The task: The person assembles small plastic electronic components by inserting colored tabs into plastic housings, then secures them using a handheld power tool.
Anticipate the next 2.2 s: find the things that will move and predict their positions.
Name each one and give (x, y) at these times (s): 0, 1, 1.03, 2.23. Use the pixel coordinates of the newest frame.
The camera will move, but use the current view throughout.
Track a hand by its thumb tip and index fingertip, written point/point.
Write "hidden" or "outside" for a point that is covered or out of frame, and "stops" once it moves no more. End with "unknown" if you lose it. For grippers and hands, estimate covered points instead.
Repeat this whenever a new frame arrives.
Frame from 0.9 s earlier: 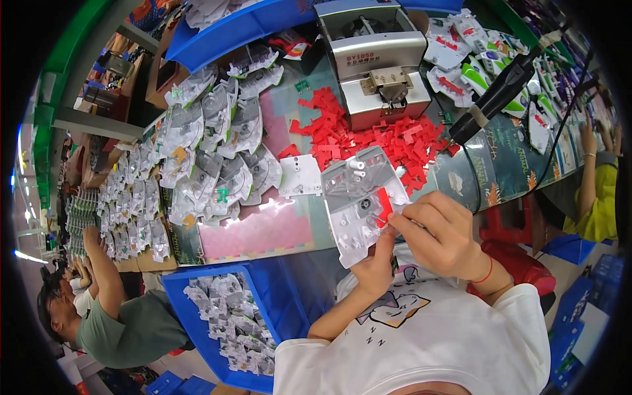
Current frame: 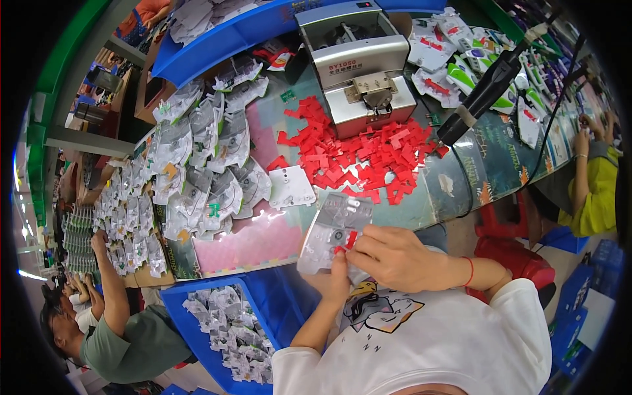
grey-white plastic housing: (335, 235) (369, 270) (368, 270) (379, 269)
red plastic tab: (349, 241) (368, 280) (367, 280) (373, 280)
left hand: (338, 252)/(319, 238) (354, 280)/(357, 257) (355, 280)/(358, 257) (361, 274)/(367, 248)
right hand: (371, 263)/(358, 253) (356, 175)/(352, 170) (355, 175)/(350, 170) (369, 259)/(364, 252)

